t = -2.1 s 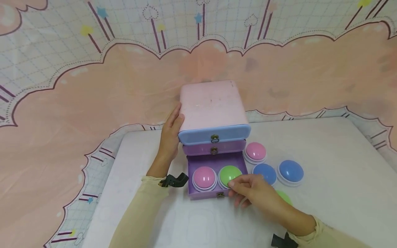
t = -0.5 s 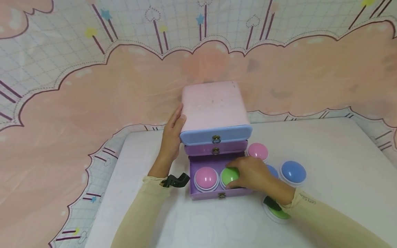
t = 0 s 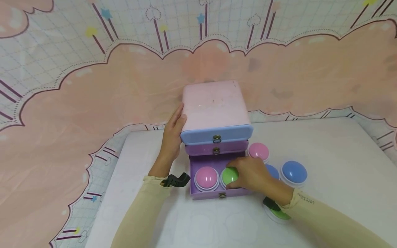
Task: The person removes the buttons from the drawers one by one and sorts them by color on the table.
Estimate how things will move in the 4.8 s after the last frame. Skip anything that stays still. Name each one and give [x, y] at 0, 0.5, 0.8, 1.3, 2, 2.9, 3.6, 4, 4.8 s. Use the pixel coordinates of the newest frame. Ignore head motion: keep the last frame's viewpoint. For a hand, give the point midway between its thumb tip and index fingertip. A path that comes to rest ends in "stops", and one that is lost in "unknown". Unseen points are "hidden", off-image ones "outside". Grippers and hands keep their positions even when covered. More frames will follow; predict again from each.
green dome button: [232, 177] [233, 174] [234, 172] [243, 170] [263, 171] [304, 186] [314, 200] stops
right hand: [222, 179] [223, 174] [225, 171] [234, 169] [253, 168] [292, 184] [303, 197] [301, 199] [297, 192]

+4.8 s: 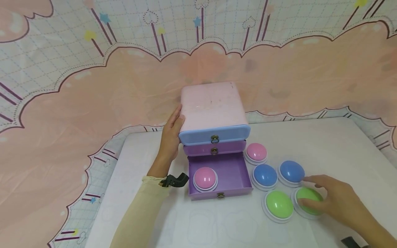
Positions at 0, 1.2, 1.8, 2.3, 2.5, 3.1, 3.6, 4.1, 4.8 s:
pink dome button: [205, 178] [205, 178] [205, 178] [205, 179] [204, 179] [204, 179] [208, 176] [218, 173] [239, 168]
right hand: [295, 191] [224, 174] [201, 173] [194, 177] [193, 177] [194, 178] [199, 175] [210, 172] [229, 165]

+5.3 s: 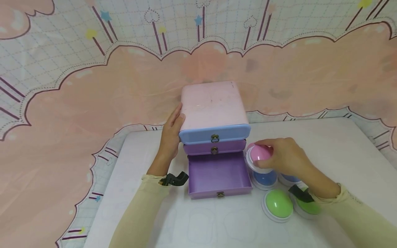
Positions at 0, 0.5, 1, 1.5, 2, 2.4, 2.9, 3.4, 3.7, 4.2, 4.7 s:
pink dome button: [261, 156] [274, 144] [279, 144] [278, 147] stops
right hand: [251, 153] [265, 141] [270, 141] [269, 144] [270, 145] [269, 145] [269, 144] [258, 153] [246, 169] [235, 186] [235, 190]

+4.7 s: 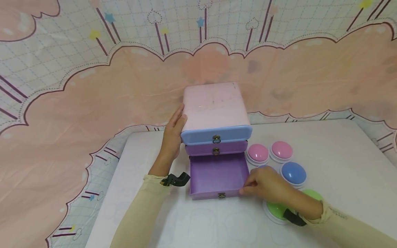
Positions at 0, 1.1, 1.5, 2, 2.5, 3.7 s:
purple drawer with metal pull: [220, 177] [218, 168] [217, 166] [217, 166] [217, 166] [217, 160]
right hand: [236, 192] [232, 175] [231, 171] [216, 180] [213, 180] [210, 166]

